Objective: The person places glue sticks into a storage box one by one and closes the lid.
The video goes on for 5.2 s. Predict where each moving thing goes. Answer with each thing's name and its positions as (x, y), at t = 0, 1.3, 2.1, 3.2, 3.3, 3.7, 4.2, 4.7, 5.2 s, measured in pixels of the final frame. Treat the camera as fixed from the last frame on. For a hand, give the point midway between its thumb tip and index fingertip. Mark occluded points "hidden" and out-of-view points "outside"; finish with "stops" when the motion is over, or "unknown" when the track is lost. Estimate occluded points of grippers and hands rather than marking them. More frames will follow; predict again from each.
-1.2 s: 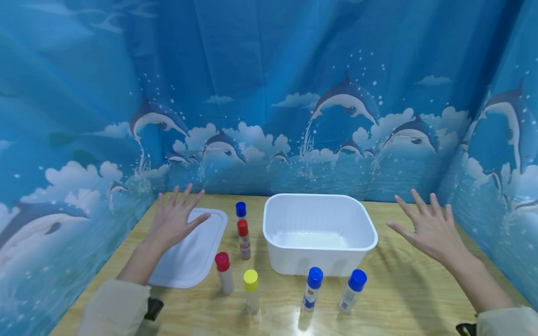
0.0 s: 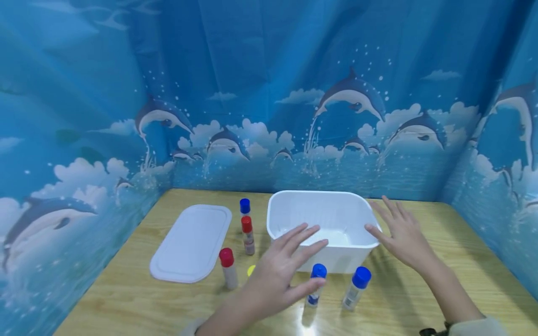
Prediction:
clear glue stick with blue cap: (356, 288) (356, 288) (356, 288) (356, 288) (357, 287) (359, 284) (364, 276) (366, 263) (371, 246)
left hand: (326, 261) (371, 273) (368, 273) (369, 277) (369, 276) (372, 272) (372, 257) (377, 242) (379, 223)

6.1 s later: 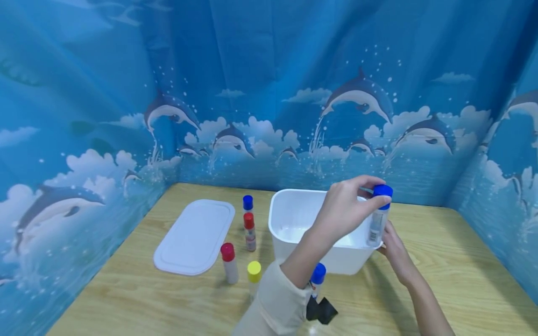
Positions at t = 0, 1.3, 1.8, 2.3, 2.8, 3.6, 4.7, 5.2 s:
clear glue stick with blue cap: (378, 216) (358, 233) (356, 239) stops
left hand: (387, 191) (367, 218) (363, 228) (362, 234) (361, 236) (363, 230) (341, 239) (329, 262)

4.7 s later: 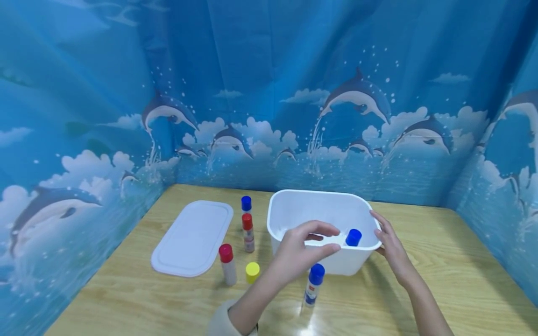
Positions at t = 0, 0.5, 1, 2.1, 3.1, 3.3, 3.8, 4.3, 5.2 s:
white labeled glue stick with blue cap: (314, 285) (314, 285) (314, 285) (318, 282) (336, 246) (340, 234) (346, 210) (343, 216) (337, 231)
left hand: (340, 239) (328, 263) (321, 271) (325, 265) (344, 224) (347, 210) (352, 184) (349, 191) (342, 218)

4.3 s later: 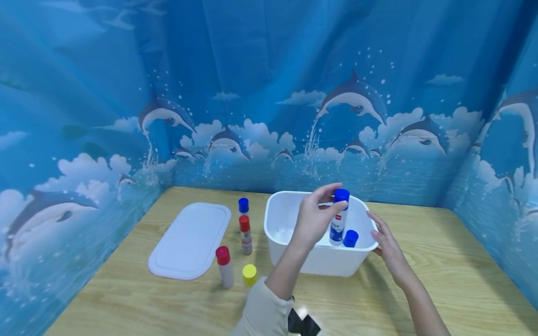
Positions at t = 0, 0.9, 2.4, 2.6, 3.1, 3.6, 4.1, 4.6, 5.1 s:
white labeled glue stick with blue cap: (339, 217) (333, 232) (335, 240) stops
left hand: (345, 192) (339, 219) (340, 234) (340, 234) (342, 233) (345, 217) (323, 222) (267, 253) (252, 269)

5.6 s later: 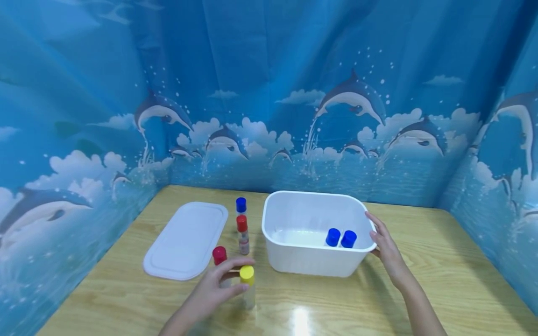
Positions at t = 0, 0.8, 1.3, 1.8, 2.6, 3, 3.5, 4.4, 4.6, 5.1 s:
glue stick with yellow cap: (248, 287) (253, 287) (261, 275) (273, 256) (298, 218) (311, 206) (317, 211) (314, 226) (315, 229) (316, 234)
left hand: (251, 271) (256, 271) (265, 256) (278, 236) (304, 196) (317, 182) (322, 189) (321, 210) (322, 215) (321, 227)

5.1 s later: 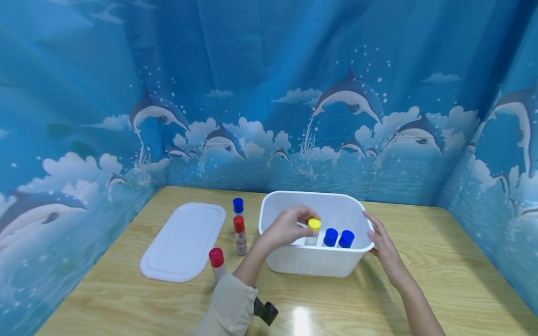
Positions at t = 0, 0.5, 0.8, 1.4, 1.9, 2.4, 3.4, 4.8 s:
left hand: (319, 227) (318, 232) (319, 236) (318, 238) (319, 238) (322, 237) (276, 215) (221, 251)

